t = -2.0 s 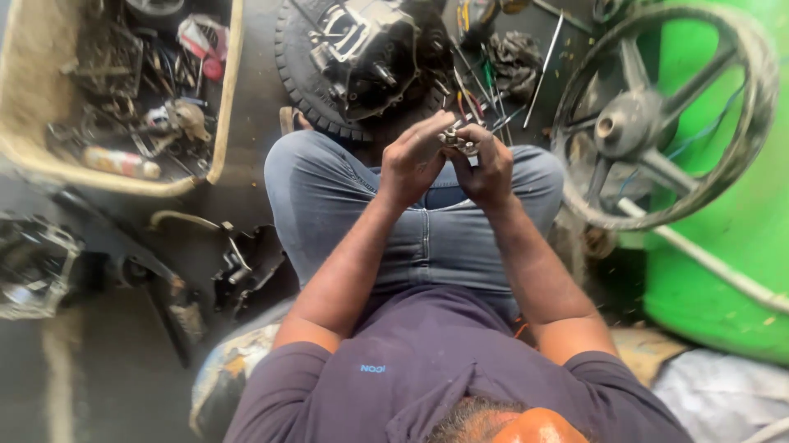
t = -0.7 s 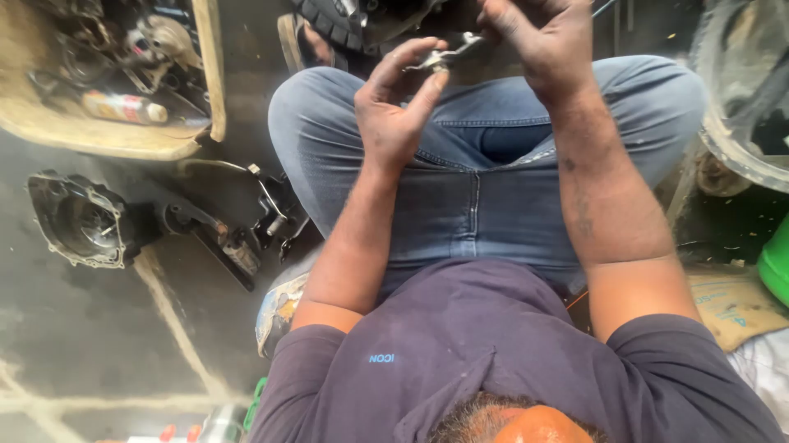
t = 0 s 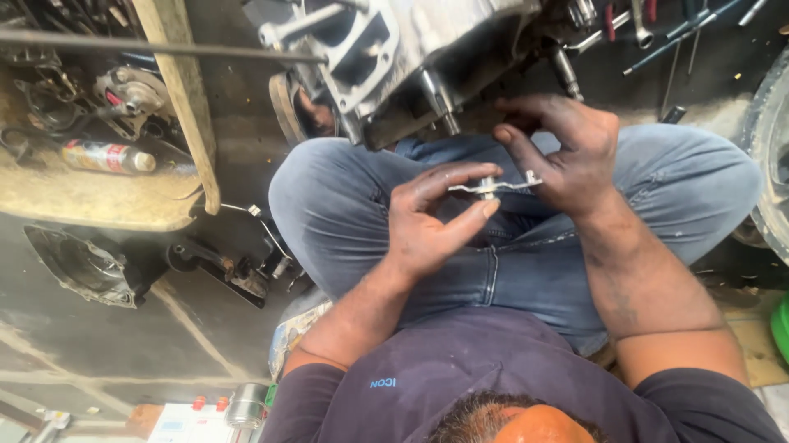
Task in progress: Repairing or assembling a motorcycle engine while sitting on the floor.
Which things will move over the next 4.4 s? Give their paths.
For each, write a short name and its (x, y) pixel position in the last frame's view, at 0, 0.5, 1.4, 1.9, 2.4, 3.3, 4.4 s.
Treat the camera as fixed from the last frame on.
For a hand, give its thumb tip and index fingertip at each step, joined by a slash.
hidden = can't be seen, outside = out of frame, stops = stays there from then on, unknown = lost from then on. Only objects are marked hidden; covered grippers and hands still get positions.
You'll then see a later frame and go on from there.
small metal lever arm with roller: (493, 187) (483, 180) (480, 187) (396, 217) (365, 214) (488, 207) (485, 199)
left hand: (489, 205)/(489, 169) (476, 197)/(480, 161) (473, 205)/(479, 168) (393, 234)/(387, 199) (371, 227)/(348, 198) (471, 219)/(474, 189) (471, 208)/(470, 185)
right hand: (496, 128)/(506, 101) (512, 116)/(524, 96) (504, 105)/(512, 91) (441, 164)/(462, 139) (384, 101)/(422, 93) (516, 219)/(517, 200) (496, 217)/(507, 199)

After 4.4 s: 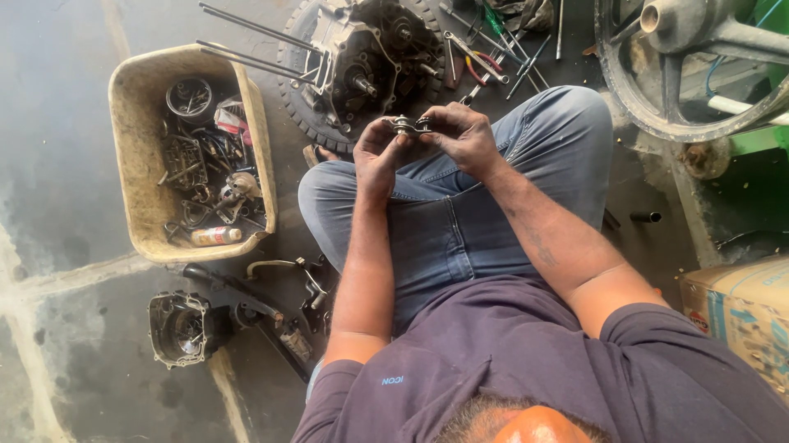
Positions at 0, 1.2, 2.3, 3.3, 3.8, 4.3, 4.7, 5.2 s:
left hand: (404, 136)/(397, 120) (411, 144)/(402, 128) (412, 147)/(399, 130) (409, 145)/(398, 130) (413, 148)/(404, 124) (416, 147)/(409, 129) (415, 145)/(406, 129) (404, 138)/(400, 124)

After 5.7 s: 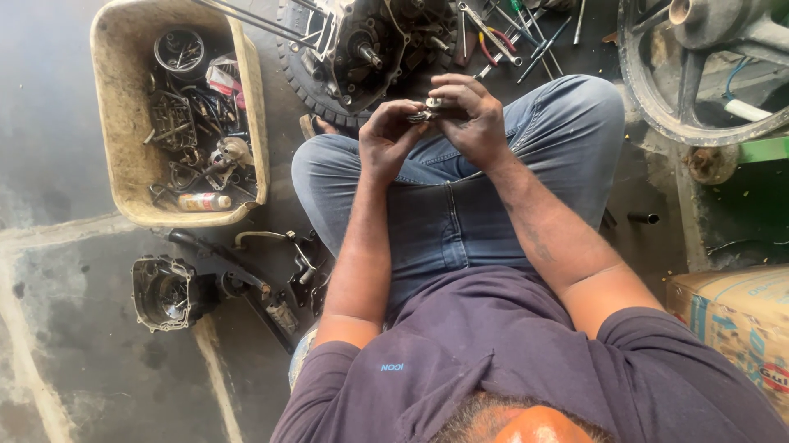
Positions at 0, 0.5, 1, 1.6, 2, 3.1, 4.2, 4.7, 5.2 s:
small metal lever arm with roller: (427, 113) (419, 114) (419, 103) (416, 99) (417, 100) (414, 101) (393, 93) (397, 92) (400, 91)
left hand: (424, 126)/(416, 107) (417, 124)/(408, 106) (428, 123)/(423, 100) (416, 117)/(416, 98) (415, 117)/(418, 99) (417, 114)/(416, 97) (395, 103)/(390, 86) (398, 102)/(395, 87) (403, 104)/(398, 88)
right hand: (431, 116)/(432, 95) (429, 117)/(430, 96) (427, 114)/(435, 100) (427, 121)/(426, 100) (426, 123)/(426, 102) (433, 111)/(435, 102) (416, 151)/(415, 149) (423, 95)/(416, 84) (420, 97)/(413, 86)

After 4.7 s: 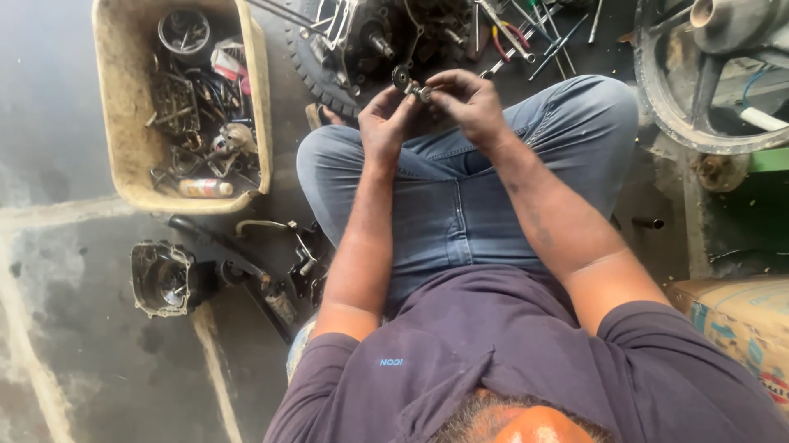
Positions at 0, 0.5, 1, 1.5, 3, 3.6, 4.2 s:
left hand: (411, 96)/(408, 82) (416, 98)/(411, 83) (409, 99)/(407, 86) (413, 99)/(411, 85) (412, 105)/(405, 88) (410, 111)/(405, 98) (411, 111)/(406, 97)
right hand: (437, 90)/(431, 79) (434, 92)/(428, 80) (424, 104)/(419, 81) (420, 103)/(424, 82) (429, 98)/(419, 80) (425, 105)/(427, 85) (425, 105)/(424, 81)

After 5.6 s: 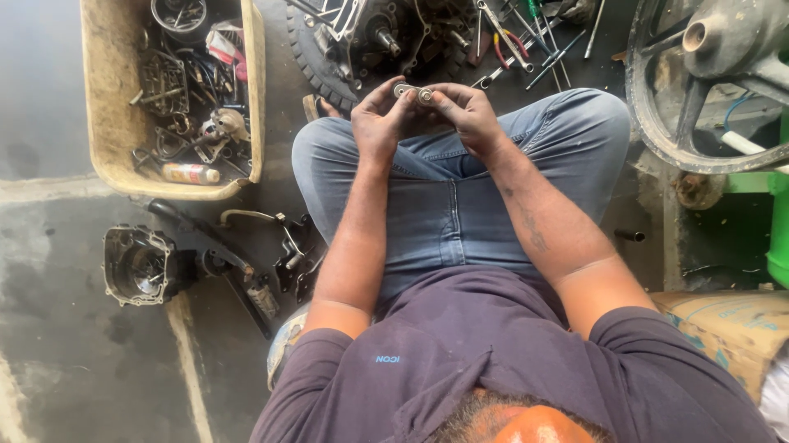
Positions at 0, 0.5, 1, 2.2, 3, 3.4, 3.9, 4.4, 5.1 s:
small metal lever arm with roller: (415, 94) (417, 96) (416, 96) (421, 95) (420, 93) (415, 91) (391, 46) (371, 28) (360, 22)
left hand: (411, 92)/(403, 76) (412, 92)/(403, 81) (414, 93)/(403, 83) (417, 104)/(413, 88) (415, 104)/(410, 86) (411, 98)/(409, 83) (388, 52)/(381, 41) (372, 35)/(362, 26) (361, 31)/(349, 18)
right hand: (432, 96)/(420, 92) (437, 91)/(423, 94) (435, 90)/(422, 95) (429, 102)/(431, 79) (427, 101)/(432, 78) (426, 101)/(429, 80) (405, 64)/(403, 38) (384, 33)/(383, 6) (373, 25)/(376, 13)

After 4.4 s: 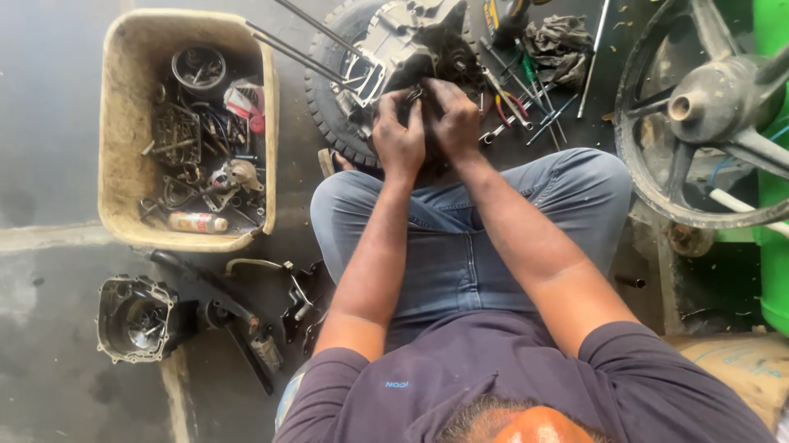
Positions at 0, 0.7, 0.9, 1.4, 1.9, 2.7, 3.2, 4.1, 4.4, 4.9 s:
small metal lever arm with roller: (414, 94) (404, 88) (401, 87) (399, 91) (399, 92) hidden hidden hidden hidden hidden
left hand: (416, 99)/(406, 92) (404, 95)/(394, 84) (403, 97)/(393, 86) (402, 101)/(395, 93) (401, 100)/(392, 92) (398, 97)/(391, 89) (393, 95)/(387, 87) (364, 61)/(352, 55) (366, 62)/(359, 60) (362, 74)/(369, 75)
right hand: (424, 98)/(426, 76) (415, 91)/(419, 81) (413, 90)/(416, 78) (411, 91)/(413, 79) (411, 93)/(414, 81) (420, 92)/(420, 81) (416, 93)/(417, 78) (387, 65)/(389, 72) (391, 62)/(390, 67) (392, 60)/(384, 66)

